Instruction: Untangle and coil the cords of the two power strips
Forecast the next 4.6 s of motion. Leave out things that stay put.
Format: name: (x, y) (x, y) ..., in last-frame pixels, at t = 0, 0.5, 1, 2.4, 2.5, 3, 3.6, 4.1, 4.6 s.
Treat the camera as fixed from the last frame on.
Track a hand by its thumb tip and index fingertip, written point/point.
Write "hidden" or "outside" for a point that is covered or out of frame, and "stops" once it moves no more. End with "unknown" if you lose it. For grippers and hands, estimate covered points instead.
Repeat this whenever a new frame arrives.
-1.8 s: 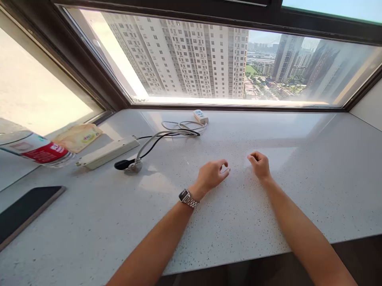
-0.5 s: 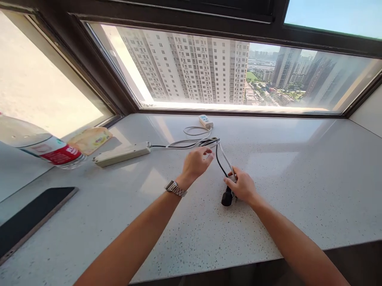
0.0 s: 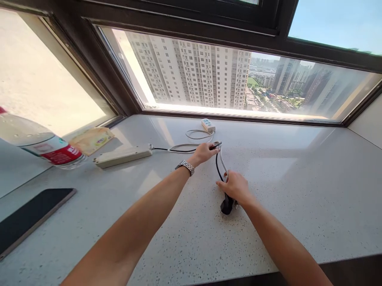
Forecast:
beige power strip with black cord: (124, 156) (122, 157) (134, 156) (140, 158) (141, 159) (142, 158) (138, 159) (135, 158) (134, 159)
left hand: (220, 150)/(215, 153) (213, 143)/(205, 146) (224, 173)/(222, 176) (228, 158)/(224, 155) (227, 156)/(223, 154) (213, 146)/(209, 148) (197, 118)/(197, 117) (232, 145)/(227, 143) (214, 154)/(200, 158)
right hand: (220, 182)/(224, 180) (220, 157)/(216, 171) (230, 154)/(221, 166) (225, 163)/(222, 169) (226, 163)/(222, 164) (227, 160)/(229, 170) (227, 163)/(228, 170) (203, 181)/(202, 182) (217, 165)/(216, 168)

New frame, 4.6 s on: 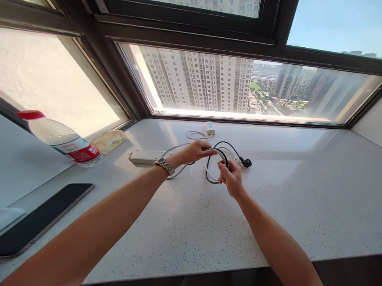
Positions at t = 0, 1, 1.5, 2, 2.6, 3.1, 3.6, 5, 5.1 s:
beige power strip with black cord: (146, 157) (132, 155) (133, 155) (133, 155) (136, 156) (128, 154) (124, 154) (128, 155) (128, 155)
left hand: (217, 153)/(205, 157) (217, 166)/(204, 171) (203, 173)/(204, 172) (203, 174)/(196, 181) (161, 166)/(161, 167) (190, 131)/(197, 130) (198, 148)/(208, 147) unknown
right hand: (220, 163)/(219, 166) (300, 177)/(312, 184) (301, 188)/(306, 184) (310, 186)/(312, 182) (312, 173)/(318, 174) (238, 164)/(237, 165) (209, 145)/(205, 148) (285, 159)/(283, 161) (302, 160)/(297, 161)

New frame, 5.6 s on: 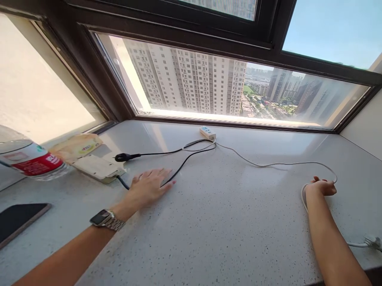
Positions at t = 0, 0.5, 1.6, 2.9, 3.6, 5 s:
beige power strip with black cord: (98, 168) (95, 164) (99, 156) stops
white power strip with grey cord: (205, 133) (207, 134) (209, 134) (209, 135) (208, 135) (248, 159)
left hand: (174, 178)/(171, 169) (164, 179)/(143, 170) (241, 187)/(234, 185) (231, 187)/(240, 182) (141, 156)/(152, 171) unknown

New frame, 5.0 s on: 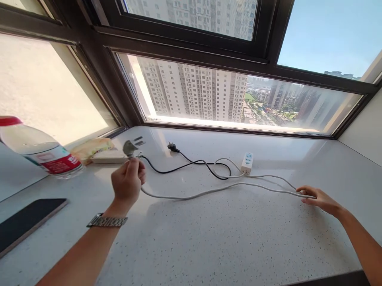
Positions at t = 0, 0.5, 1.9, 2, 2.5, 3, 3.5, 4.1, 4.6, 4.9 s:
beige power strip with black cord: (111, 157) (111, 157) (111, 157) (111, 157) (111, 157) (111, 157) (120, 153) (117, 155) stops
white power strip with grey cord: (247, 163) (248, 160) (289, 163) stops
right hand: (302, 198)/(297, 196) (249, 173)/(250, 161) (235, 186)/(234, 168) (224, 190)/(223, 181) (235, 179)/(236, 190) (239, 175)/(238, 183) (238, 175)/(237, 184) (237, 176)/(235, 184) (236, 186)/(246, 190) (259, 178)/(271, 185)

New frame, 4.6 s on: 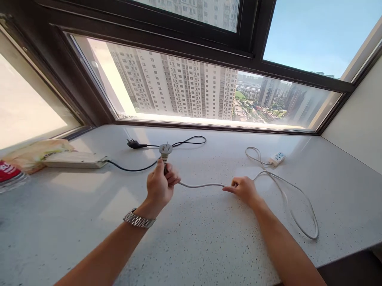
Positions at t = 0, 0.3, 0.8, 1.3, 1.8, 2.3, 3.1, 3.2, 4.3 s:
white power strip with grey cord: (276, 160) (276, 160) (273, 162) (268, 167) (268, 167) (267, 167) (268, 166) (267, 166) (281, 170)
right hand: (223, 188)/(233, 192) (247, 178)/(259, 185) (243, 174)/(239, 171) (210, 210)/(208, 216) (226, 194)/(222, 197) (222, 200)/(217, 202) (214, 213)/(220, 219) (221, 209)/(226, 213) (266, 163)/(267, 179)

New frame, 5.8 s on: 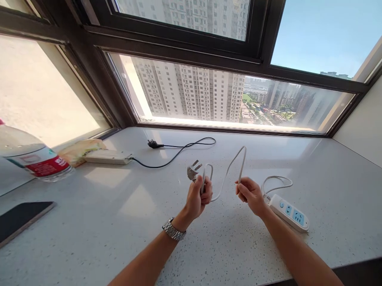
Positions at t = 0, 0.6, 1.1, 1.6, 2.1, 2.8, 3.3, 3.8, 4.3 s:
white power strip with grey cord: (289, 213) (284, 221) (312, 215) (278, 169) (279, 201) (267, 185) (284, 192) (279, 191) (270, 189)
right hand: (240, 184)/(236, 185) (218, 208)/(229, 214) (257, 177)/(268, 185) (266, 171)/(266, 180) (244, 182)/(239, 191) (226, 225)/(230, 227) (236, 189)/(252, 198) (237, 196)/(243, 198) (246, 192)/(247, 183)

